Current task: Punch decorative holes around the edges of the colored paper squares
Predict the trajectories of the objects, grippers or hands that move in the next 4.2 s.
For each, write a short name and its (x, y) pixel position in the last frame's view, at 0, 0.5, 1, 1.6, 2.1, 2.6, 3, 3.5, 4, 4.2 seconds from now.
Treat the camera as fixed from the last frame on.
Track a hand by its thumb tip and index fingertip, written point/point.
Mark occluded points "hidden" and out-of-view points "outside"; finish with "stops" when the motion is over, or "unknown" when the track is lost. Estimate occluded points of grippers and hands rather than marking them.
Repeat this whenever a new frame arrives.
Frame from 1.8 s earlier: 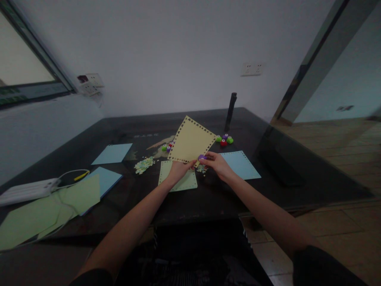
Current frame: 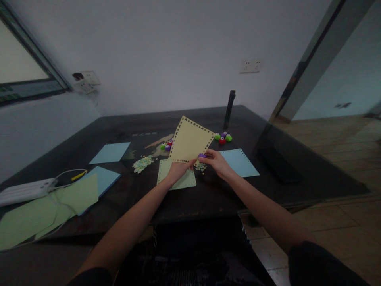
right hand: (198, 159)/(199, 155) (199, 160)/(198, 155) (199, 159)/(200, 155) (199, 159)/(198, 155) (202, 153)/(200, 153) (209, 146)/(202, 155) (205, 148)/(204, 159) (204, 151)/(207, 162) (202, 154)/(204, 158) (202, 157)/(203, 154)

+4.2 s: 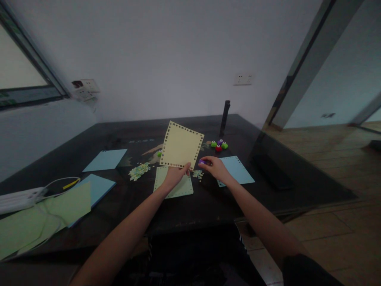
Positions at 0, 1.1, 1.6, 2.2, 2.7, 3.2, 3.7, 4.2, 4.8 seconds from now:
yellow paper square: (181, 146) (186, 149) (185, 149) (195, 153) (201, 149) (206, 150) (231, 162) (231, 169) (231, 171)
purple craft punch: (202, 163) hidden (227, 150) hidden hidden hidden hidden (227, 151) (227, 151)
left hand: (190, 164)/(188, 174) (191, 168)/(188, 179) (192, 168)/(190, 178) (196, 172)/(196, 173) (190, 163)/(187, 166) (192, 161)/(190, 156) (217, 168)/(219, 167) (218, 176)/(221, 175) (217, 178)/(221, 176)
right hand: (199, 165)/(200, 162) (225, 147)/(228, 149) (225, 145)/(228, 147) (208, 146)/(209, 144) (216, 153)/(219, 151) (222, 153)/(225, 151) (243, 162)/(244, 160) (244, 168)/(244, 166) (244, 167)/(244, 162)

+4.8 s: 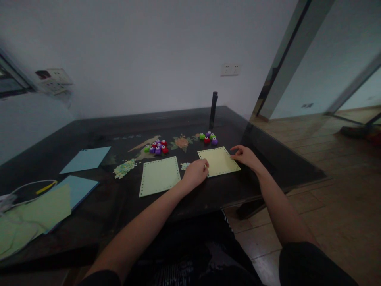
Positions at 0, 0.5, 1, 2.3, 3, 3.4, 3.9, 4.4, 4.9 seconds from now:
left hand: (205, 169)/(209, 167) (214, 179)/(213, 168) (212, 176)/(212, 168) (157, 174)/(155, 159) (156, 173)/(154, 160) (155, 172)/(154, 159) (153, 171)/(154, 160) (150, 164)/(150, 163) (147, 158)/(146, 158)
right hand: (231, 157)/(231, 152) (229, 159)/(227, 152) (229, 159)/(227, 152) (170, 167)/(170, 158) (172, 164)/(170, 157) (172, 156)/(169, 156) (172, 156)/(169, 157) (171, 156)/(169, 156) (168, 156)/(167, 151)

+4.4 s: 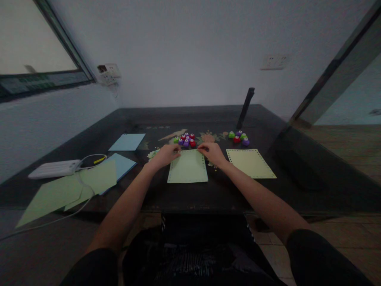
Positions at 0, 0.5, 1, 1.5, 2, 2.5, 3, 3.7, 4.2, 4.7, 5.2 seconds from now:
light green paper square: (188, 165) (187, 161) (187, 151) (196, 135) (211, 126) (227, 125) (226, 127) (225, 127) (225, 127) (224, 127) (220, 130)
red craft punch: (193, 144) (193, 144) (193, 144) (193, 144) (193, 144) (193, 144) (195, 142) (202, 150) (205, 147) stops
left hand: (179, 154)/(179, 153) (178, 148)/(177, 148) (176, 141)/(174, 137) (184, 148)/(186, 147) (182, 144)/(183, 146) (195, 144)/(192, 138) (197, 146)/(196, 141) (202, 147)/(202, 146) (207, 148)/(206, 145) stops
right hand: (199, 150)/(197, 150) (197, 149)/(196, 145) (199, 160)/(196, 158) (201, 149)/(200, 146) (212, 144)/(213, 145) (224, 144)/(225, 143) (223, 145)/(224, 144) (222, 145)/(222, 144) (222, 145)/(221, 143) (221, 145)/(221, 144) (219, 147)/(219, 147)

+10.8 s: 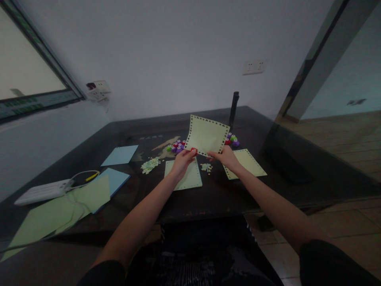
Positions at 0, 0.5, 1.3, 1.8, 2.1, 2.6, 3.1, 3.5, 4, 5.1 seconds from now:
light green paper square: (207, 135) (207, 136) (207, 135) (209, 135) (209, 135) (211, 138) (215, 133) (220, 134) (219, 139) (219, 141)
red craft punch: (193, 152) (194, 152) (194, 151) (194, 151) (194, 151) (199, 155) (199, 150) (203, 149) (205, 154) (204, 155)
left hand: (195, 151)/(195, 152) (196, 151)/(195, 152) (195, 151)/(194, 152) (196, 151)/(195, 152) (196, 151)/(195, 152) (200, 153)/(198, 155) (201, 150)/(200, 150) (206, 151)/(204, 151) (207, 154)/(207, 154) (208, 156)/(208, 155)
right hand: (208, 153)/(208, 154) (207, 154)/(208, 154) (207, 154)/(207, 154) (209, 151)/(209, 147) (209, 152)/(208, 147) (209, 153)/(210, 139) (200, 164)/(197, 150) (201, 151)/(202, 147) (202, 154)/(203, 151) (222, 150)/(222, 148)

